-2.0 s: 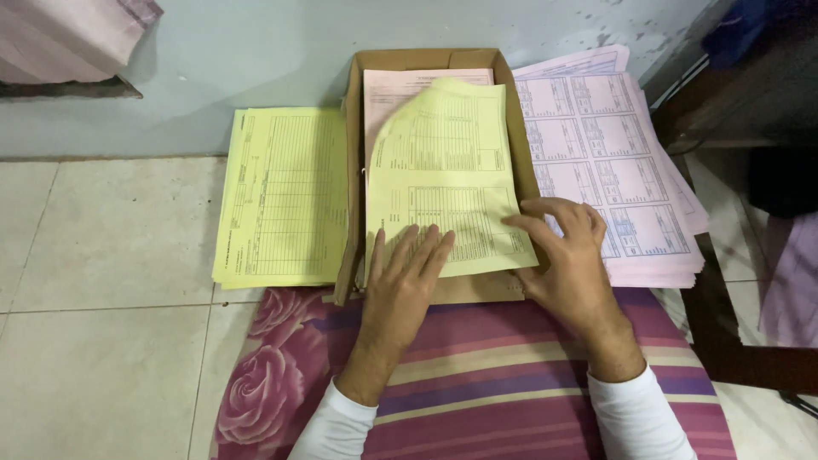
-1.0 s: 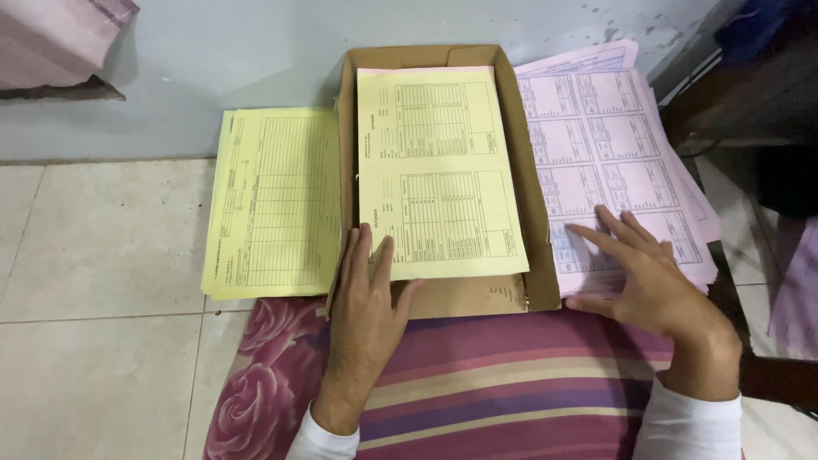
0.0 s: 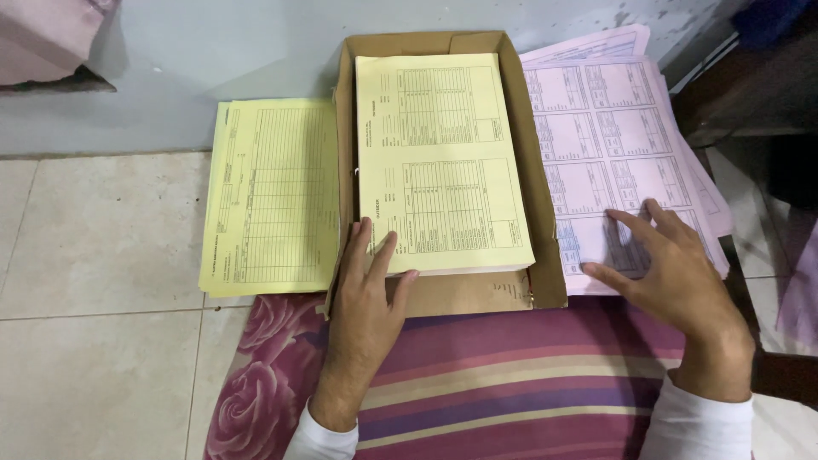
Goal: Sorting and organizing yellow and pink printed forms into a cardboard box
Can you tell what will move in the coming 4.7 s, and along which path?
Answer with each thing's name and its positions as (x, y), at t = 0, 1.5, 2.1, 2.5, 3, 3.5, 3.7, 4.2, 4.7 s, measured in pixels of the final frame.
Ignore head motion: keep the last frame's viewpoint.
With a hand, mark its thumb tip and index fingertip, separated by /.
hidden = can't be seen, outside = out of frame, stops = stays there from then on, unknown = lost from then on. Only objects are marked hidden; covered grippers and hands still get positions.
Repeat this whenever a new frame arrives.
pink form with eight boxes: (605, 160) (447, 173) (441, 165) (444, 162) (440, 157) (442, 152) stops
left hand: (414, 272)/(393, 232) (418, 274)/(351, 216) (447, 297)/(386, 231) (431, 290)/(391, 230) (417, 280)/(389, 234) (418, 276)/(383, 222) (428, 281)/(385, 223) (451, 302)/(443, 255) (329, 249)/(274, 211)
right hand: (586, 272)/(610, 212) (461, 272)/(431, 262) (456, 290)/(442, 247) (478, 311)/(482, 207) (489, 292)/(493, 205) (487, 289)/(496, 213) (483, 285)/(492, 219) (456, 275)/(446, 236) (461, 265)/(460, 237)

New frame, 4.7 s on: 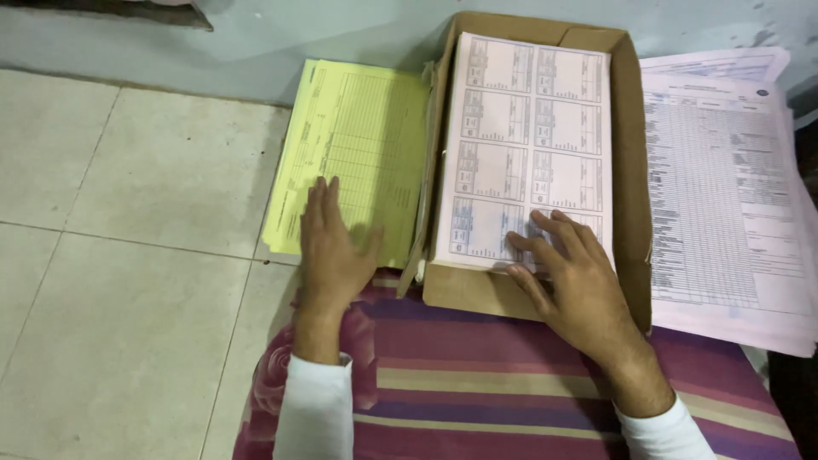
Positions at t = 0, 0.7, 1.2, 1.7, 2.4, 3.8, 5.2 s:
yellow form with long ruled table: (354, 160) (356, 157) (358, 178) (489, 176) (519, 178) (512, 153) (508, 154)
left hand: (378, 227)/(332, 180) (329, 243)/(359, 191) (307, 213)/(326, 188) (501, 283)/(522, 267) (489, 300)/(482, 241) (459, 260)/(458, 216) (459, 264)/(454, 217)
right hand: (508, 268)/(511, 240) (520, 266)/(524, 227) (513, 264)/(519, 226) (519, 275)/(594, 197) (576, 313)/(581, 234) (565, 283)/(576, 221) (611, 300)/(646, 215)

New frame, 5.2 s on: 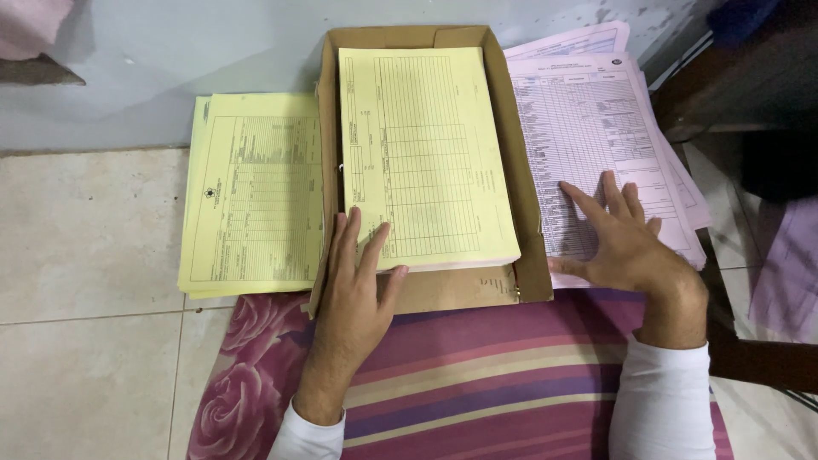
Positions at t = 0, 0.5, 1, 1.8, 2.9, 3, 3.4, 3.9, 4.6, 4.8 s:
pink form with dense grid: (589, 156) (589, 156) (589, 156) (619, 158) (435, 175) (436, 169) (428, 156) (430, 149) stops
yellow form with emblem: (258, 190) (258, 190) (258, 190) (258, 190) (258, 190) (258, 190) (258, 190) (258, 190) (280, 186) (277, 188)
left hand: (403, 268)/(387, 224) (403, 269)/(386, 223) (404, 269)/(386, 223) (404, 268)/(390, 223) (434, 297)/(402, 223) (424, 279)/(397, 221) (409, 265)/(396, 225) (316, 238)/(297, 204) (332, 241)/(293, 206) (262, 258)/(276, 218)
right hand: (551, 270)/(564, 185) (551, 266)/(561, 182) (550, 268)/(561, 184) (703, 188)/(683, 158) (467, 293)/(461, 208) (462, 287)/(460, 206) (466, 267)/(467, 203) (467, 260)/(474, 219) (475, 250)/(484, 210) (481, 253)/(486, 204)

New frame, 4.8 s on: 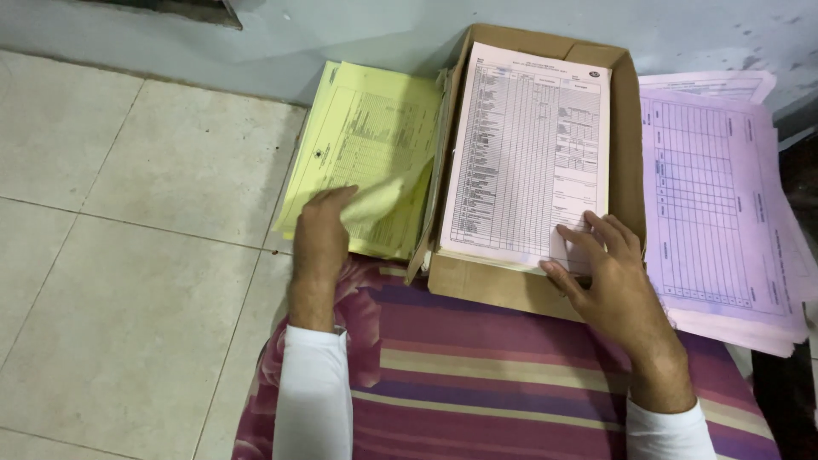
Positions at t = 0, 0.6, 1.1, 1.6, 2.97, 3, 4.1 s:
yellow form with emblem: (364, 160) (462, 155) (534, 158) (527, 171) (519, 160) stops
left hand: (331, 221)/(354, 187) (462, 251)/(485, 228) (444, 255)/(469, 231) (498, 292)/(468, 230) (456, 264)/(452, 224) (456, 264)/(451, 224) (466, 270)/(454, 225)
right hand: (546, 272)/(563, 225) (544, 260)/(604, 189) (598, 252)/(591, 248) (603, 289)/(587, 248) (647, 302)/(674, 237) (645, 303)/(675, 238) (618, 309)/(650, 236)

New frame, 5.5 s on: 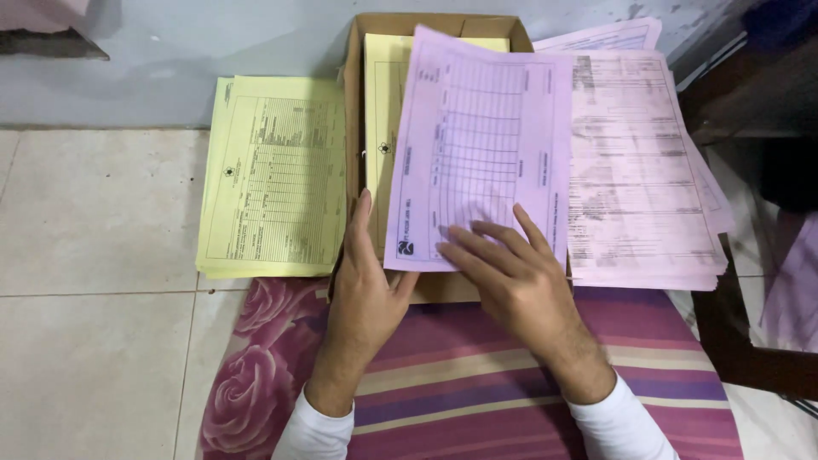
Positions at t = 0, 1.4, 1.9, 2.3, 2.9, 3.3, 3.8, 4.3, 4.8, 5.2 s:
purple-pink form with logo: (482, 156) (444, 141) (395, 147) stops
yellow form with emblem: (277, 174) (277, 174) (277, 174) (283, 172) (253, 166) (433, 163) (457, 160) (599, 189) (620, 252) (636, 314)
left hand: (420, 261)/(362, 198) (421, 255)/(410, 210) (358, 245)/(287, 198) (321, 233)/(303, 197) (327, 223)/(331, 225) (436, 271)/(450, 245) (410, 265)/(425, 235) (448, 306)/(471, 278) (459, 348)/(508, 344) (455, 360)/(511, 378)
right hand: (467, 258)/(443, 244) (471, 260)/(483, 208) (481, 255)/(493, 208) (484, 254)/(494, 207) (482, 253)/(492, 208) (505, 240)/(506, 244) (560, 237)/(550, 229) (638, 301)/(628, 296) (630, 400)/(629, 400) (637, 370)/(648, 334)

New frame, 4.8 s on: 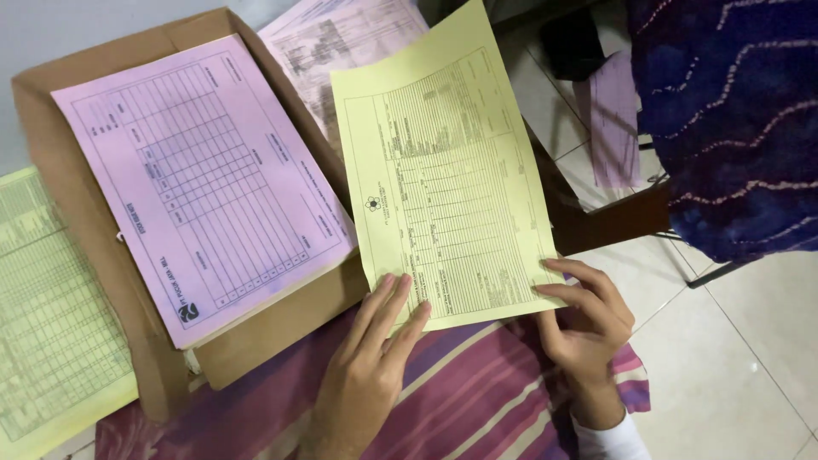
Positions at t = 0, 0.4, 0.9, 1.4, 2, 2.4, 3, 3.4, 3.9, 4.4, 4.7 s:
yellow form with emblem: (446, 185) (484, 227) (505, 225) (505, 246) (357, 186) (259, 199) (255, 204) (267, 194) (264, 184) (272, 185) (272, 185)
left hand: (392, 327)/(427, 300) (393, 340)/(444, 328) (420, 334)/(416, 299) (437, 322)/(432, 274) (318, 284)/(297, 244) (272, 285)/(215, 249) (347, 306)/(253, 251) (349, 317)/(274, 255) (335, 308)/(276, 256) (335, 308)/(280, 263) (328, 302)/(274, 257)
right hand: (542, 288)/(540, 289) (539, 260)/(535, 226) (556, 266)/(561, 233) (557, 265)/(565, 231) (494, 265)/(495, 222) (429, 262)/(426, 223) (402, 298)/(386, 267) (407, 285)/(394, 257) (401, 277)/(372, 232) (441, 205)/(419, 185) (489, 260)/(464, 219)

